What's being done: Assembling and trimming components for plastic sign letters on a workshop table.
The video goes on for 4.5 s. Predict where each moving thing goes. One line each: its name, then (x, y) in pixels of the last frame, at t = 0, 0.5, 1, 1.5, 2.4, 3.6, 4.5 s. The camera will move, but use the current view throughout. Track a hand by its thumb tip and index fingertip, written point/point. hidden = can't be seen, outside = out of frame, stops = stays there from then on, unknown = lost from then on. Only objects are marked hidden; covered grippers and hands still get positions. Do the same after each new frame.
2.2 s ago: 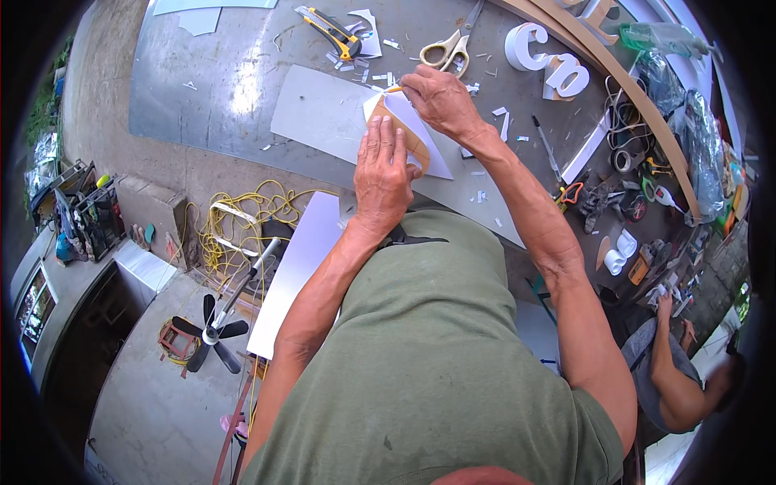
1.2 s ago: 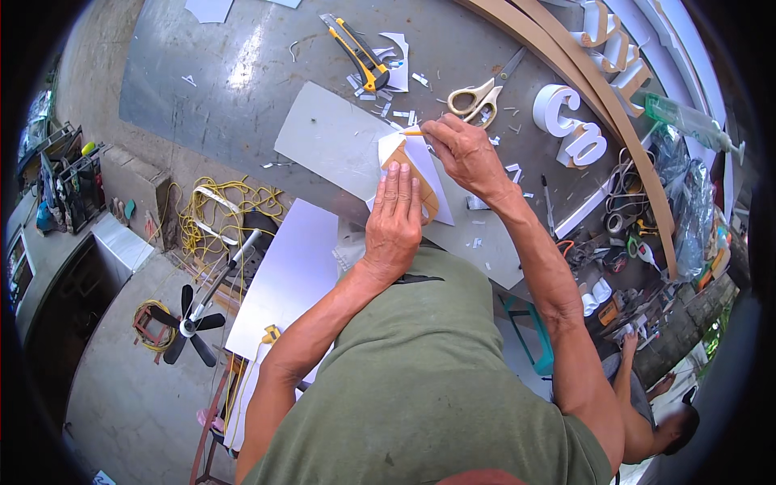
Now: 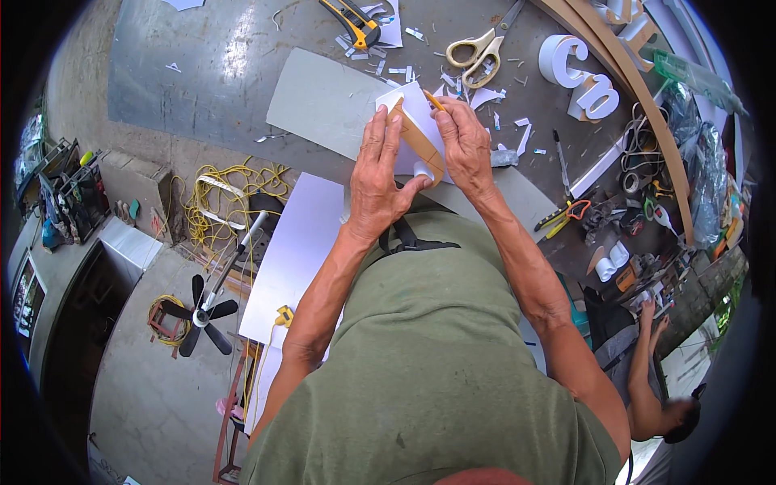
yellow pencil: (434, 101) (431, 108) (422, 117) (420, 118) (433, 123) (425, 125) (383, 109)
left hand: (426, 181)/(400, 114) (423, 182)/(393, 117) (419, 180)/(389, 115) (418, 181)/(388, 117) (420, 180)/(389, 114) (413, 167)/(406, 138) (425, 163)/(411, 132)
right hand: (440, 112)/(435, 106) (435, 120)/(432, 110) (425, 132)/(422, 118) (422, 134)/(422, 122) (435, 137)/(433, 129) (433, 134)/(429, 123) (394, 93)/(386, 95)

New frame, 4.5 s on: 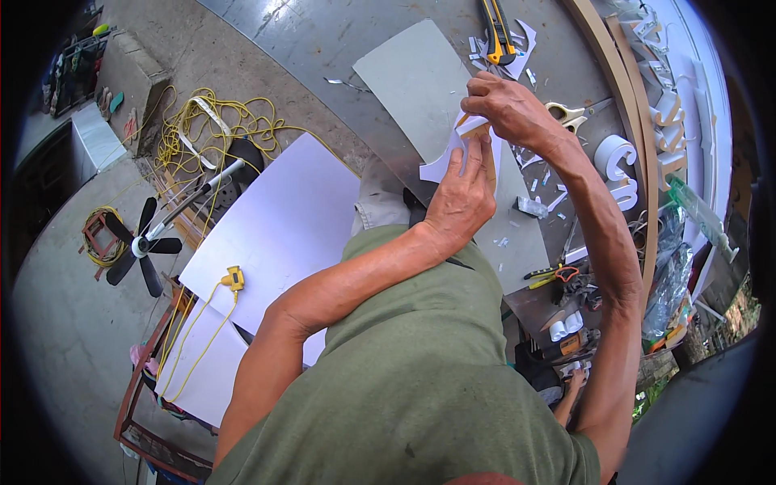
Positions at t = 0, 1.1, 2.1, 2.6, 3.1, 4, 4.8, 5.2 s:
yellow pencil: (463, 119) (495, 123) (488, 133) (492, 129) (493, 173) (488, 136) (473, 195) (469, 194)
left hand: (476, 184)/(480, 151) (455, 190)/(468, 152) (455, 192)/(472, 148) unknown
right hand: (481, 111)/(473, 109) (507, 138)/(506, 128) (495, 148)/(497, 139) (501, 145)/(503, 136) (500, 193)/(502, 183) (497, 152)/(496, 141) (462, 215)/(472, 207) (453, 206)/(460, 206)

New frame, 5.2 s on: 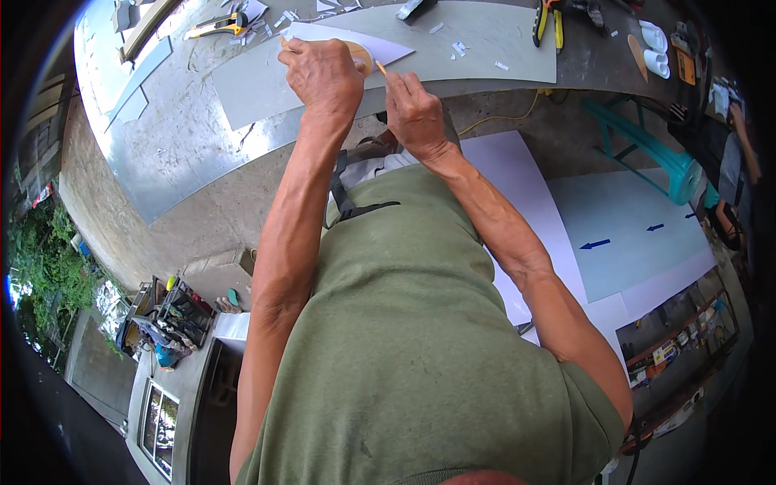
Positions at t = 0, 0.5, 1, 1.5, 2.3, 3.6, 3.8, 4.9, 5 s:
yellow pencil: (382, 69) (380, 77) (367, 86) (355, 83) (369, 80) outside outside hidden hidden
left hand: (357, 67)/(327, 57) (360, 60)/(327, 46) (354, 59)/(323, 48) (345, 54)/(318, 43) (349, 53)/(324, 40) (359, 41)/(341, 35) (364, 40)/(349, 27) (405, 18)/outside (406, 13)/outside
right hand: (391, 89)/(391, 82) (380, 100)/(382, 90) (371, 108)/(374, 104) (355, 100)/(362, 97) (375, 97)/(378, 92) outside outside (348, 43)/(350, 53) (351, 47)/(352, 57)

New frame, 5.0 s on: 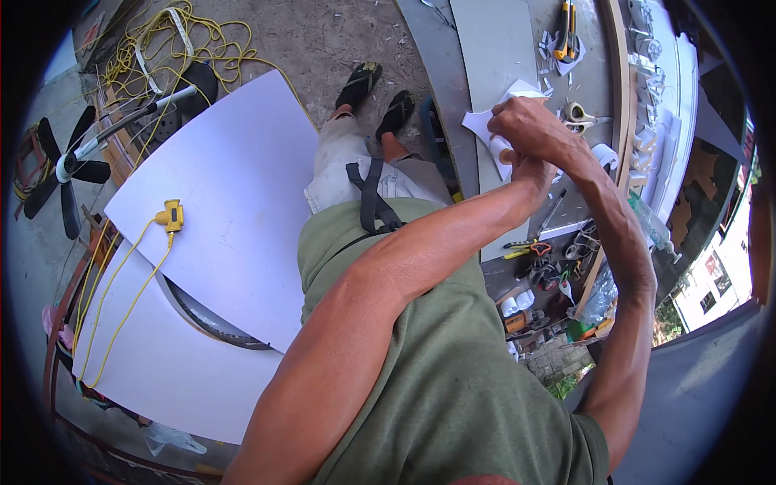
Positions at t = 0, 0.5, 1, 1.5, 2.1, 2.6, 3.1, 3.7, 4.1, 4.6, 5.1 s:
yellow pencil: hidden (512, 131) (509, 142) hidden hidden hidden hidden hidden (602, 98) (455, 217) (481, 121)
left hand: (513, 154)/(535, 146) (506, 149)/(518, 156) (502, 153)/(519, 153) (503, 164)/(537, 151) (510, 156)/(529, 152) (504, 153)/(516, 164) (510, 162)/(536, 153) (501, 154)/(518, 154) (497, 142)/(520, 122) (499, 136)/(517, 116) (469, 119)/(502, 109)
right hand: (511, 133)/(500, 130) (526, 122)/(517, 121) (518, 135)/(514, 134) (517, 135)/(514, 134) (511, 130)/(504, 127) (521, 126)/(517, 124) (512, 131)/(509, 130) (501, 108)/(499, 108) (616, 126)/(609, 126) (459, 223)/(452, 222) (467, 128)/(476, 125)

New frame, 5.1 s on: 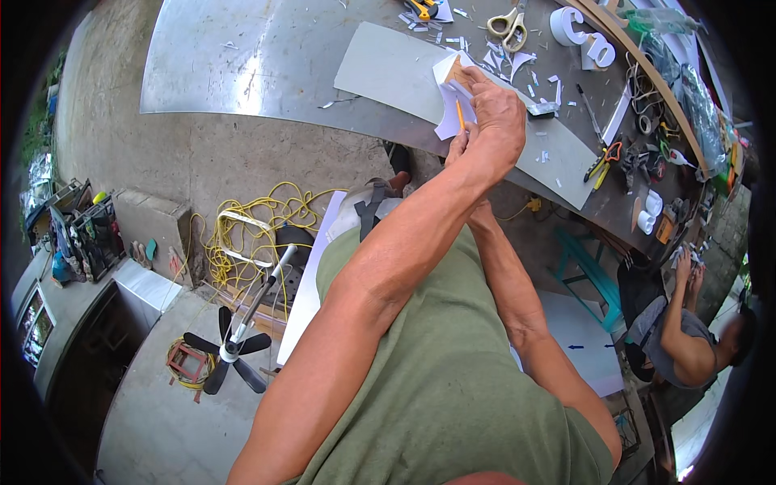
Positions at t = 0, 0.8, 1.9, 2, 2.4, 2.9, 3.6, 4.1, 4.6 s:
yellow pencil: (461, 115) (506, 97) hidden hidden hidden hidden (464, 83) (587, 140) (513, 91)
left hand: (459, 118)/(471, 84) (495, 118)/(480, 93) (510, 122)/(513, 114) (512, 122)/(515, 114) (518, 118)/(518, 104) (531, 105)/(526, 93) (519, 106)/(508, 90) (491, 113)/(481, 91) (483, 116)/(473, 97)
right hand: (457, 131)/(462, 122) (530, 111)/(527, 97) (477, 92)/(465, 85) (476, 91)/(465, 85) (474, 93)/(466, 89) (467, 108)/(461, 104) (483, 83)/(491, 81) (592, 167)/(592, 152) (505, 112)/(511, 97)

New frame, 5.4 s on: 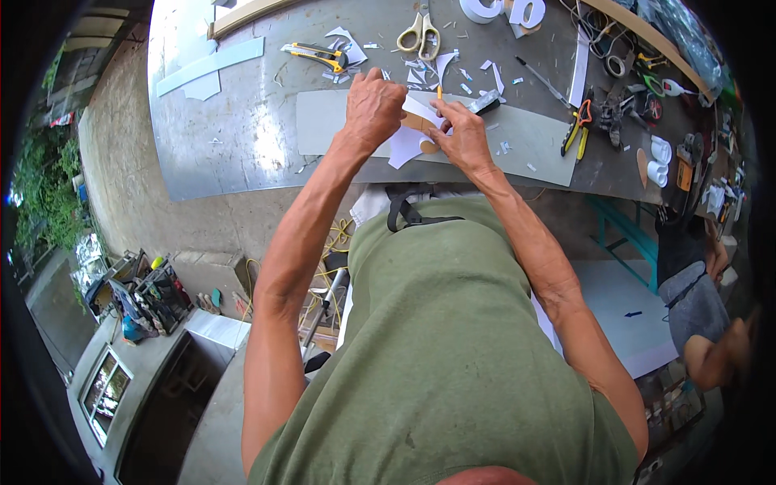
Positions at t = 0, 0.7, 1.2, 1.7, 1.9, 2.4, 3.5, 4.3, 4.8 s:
yellow pencil: (439, 93) (472, 119) (403, 126) (396, 125) (396, 125) (406, 131) hidden (390, 121) hidden
left hand: (399, 116)/(401, 99) (405, 108)/(420, 103) (406, 106)/(419, 105) stops
right hand: (429, 132)/(431, 103) (450, 140)/(460, 125) (408, 141)/(413, 134) (403, 135)/(406, 127) (401, 133)/(403, 123) (407, 141)/(409, 138) (405, 132)/(396, 122) (400, 134)/(400, 128) (399, 130)/(392, 122)

